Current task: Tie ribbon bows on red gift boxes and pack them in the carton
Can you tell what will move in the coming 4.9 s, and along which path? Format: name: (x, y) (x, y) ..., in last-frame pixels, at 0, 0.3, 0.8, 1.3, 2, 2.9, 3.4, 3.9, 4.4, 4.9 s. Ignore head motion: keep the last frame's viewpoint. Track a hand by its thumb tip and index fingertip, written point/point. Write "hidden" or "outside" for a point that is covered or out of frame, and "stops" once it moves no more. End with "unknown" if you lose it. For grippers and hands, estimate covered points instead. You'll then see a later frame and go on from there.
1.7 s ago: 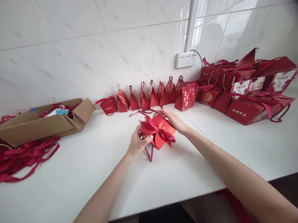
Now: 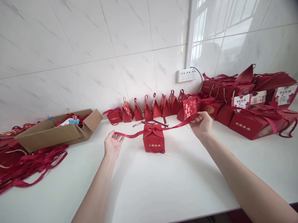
red gift box with ribbon bow: (154, 139) (153, 139) (151, 144) (149, 146) (155, 153) (154, 155) (155, 156) (155, 157) (157, 159) (158, 162)
left hand: (114, 130)/(112, 135) (108, 128)/(106, 133) (104, 125)/(104, 129) (139, 76)/(134, 88) (118, 127)/(116, 127) (143, 145)/(137, 150) (142, 150)/(131, 156) (143, 150)/(134, 157) (144, 148)/(138, 157) (149, 140)/(149, 147)
right hand: (197, 113)/(204, 120) (203, 110)/(210, 118) (199, 109)/(207, 117) (142, 75)/(156, 79) unknown

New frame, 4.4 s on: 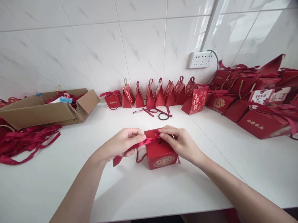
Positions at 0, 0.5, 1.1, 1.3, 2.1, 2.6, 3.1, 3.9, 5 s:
left hand: (147, 137)/(139, 146) (156, 128)/(154, 137) (156, 126)/(155, 128) (153, 134)/(156, 138) (157, 131)/(161, 141) (154, 132)/(155, 145) (154, 139)/(151, 145) (154, 141)/(148, 143) (153, 148)/(149, 151)
right hand: (159, 134)/(155, 137) (158, 134)/(156, 134) (159, 132)/(159, 135) (160, 131)/(158, 134) (162, 131)/(162, 133) (165, 133)/(164, 139) (174, 133)/(172, 140) (171, 138)/(186, 144) (170, 136)/(178, 141)

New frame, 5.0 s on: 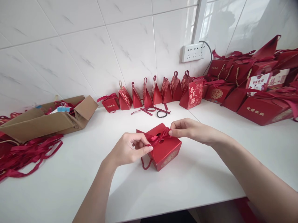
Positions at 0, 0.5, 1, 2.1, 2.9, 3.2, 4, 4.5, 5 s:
red gift box with ribbon bow: (163, 147) (163, 149) (163, 150) (162, 151) (156, 150) (160, 130) (152, 133) (149, 131) (147, 132)
left hand: (151, 147)/(148, 151) (148, 149)/(142, 153) (147, 147)/(135, 149) (152, 141)/(152, 130) (148, 134)/(140, 140) (149, 136)/(142, 147) unknown
right hand: (167, 134)/(175, 137) (170, 134)/(175, 139) (174, 139)/(180, 141) (175, 148)/(162, 121) (158, 157)/(158, 121) (168, 142)/(158, 115) (162, 140)/(157, 117) (160, 126)/(165, 136) (159, 136)/(164, 138)

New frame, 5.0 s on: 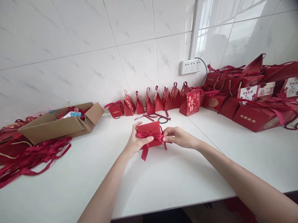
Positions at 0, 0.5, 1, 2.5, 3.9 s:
red gift box with ribbon bow: (150, 134) (150, 134) (150, 135) (155, 133) (157, 137)
left hand: (153, 137)/(142, 124) (152, 133)/(142, 124) (151, 131)/(142, 125) (144, 129)/(145, 133) (143, 129)/(146, 133)
right hand: (161, 138)/(165, 141) (160, 140)/(167, 144) (161, 147)/(168, 150) (163, 125)/(170, 132) (165, 150)/(161, 121)

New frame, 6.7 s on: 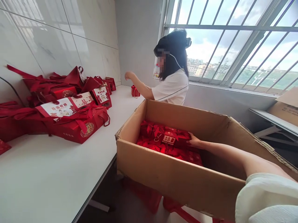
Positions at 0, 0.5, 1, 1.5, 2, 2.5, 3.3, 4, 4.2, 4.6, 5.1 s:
right hand: (183, 136)/(183, 134) (180, 110)/(180, 109) unknown

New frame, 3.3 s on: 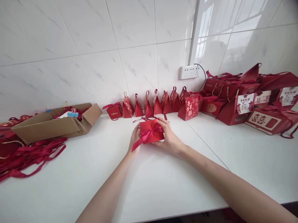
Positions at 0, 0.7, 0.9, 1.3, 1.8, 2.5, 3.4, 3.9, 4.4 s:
left hand: (140, 127)/(141, 123) (144, 133)/(141, 122) (152, 137)/(141, 122) (149, 134)/(139, 123) (147, 131)/(136, 124) (147, 131)/(136, 124) (149, 132)/(138, 125) (153, 136)/(142, 126) (154, 137)/(143, 127)
right hand: (153, 141)/(155, 120) (157, 132)/(156, 122) (156, 132)/(158, 123) (156, 132)/(158, 132) (152, 141)/(159, 141) (153, 147)/(159, 145) (149, 155)/(154, 159) (154, 131)/(158, 129) (155, 129)/(163, 136)

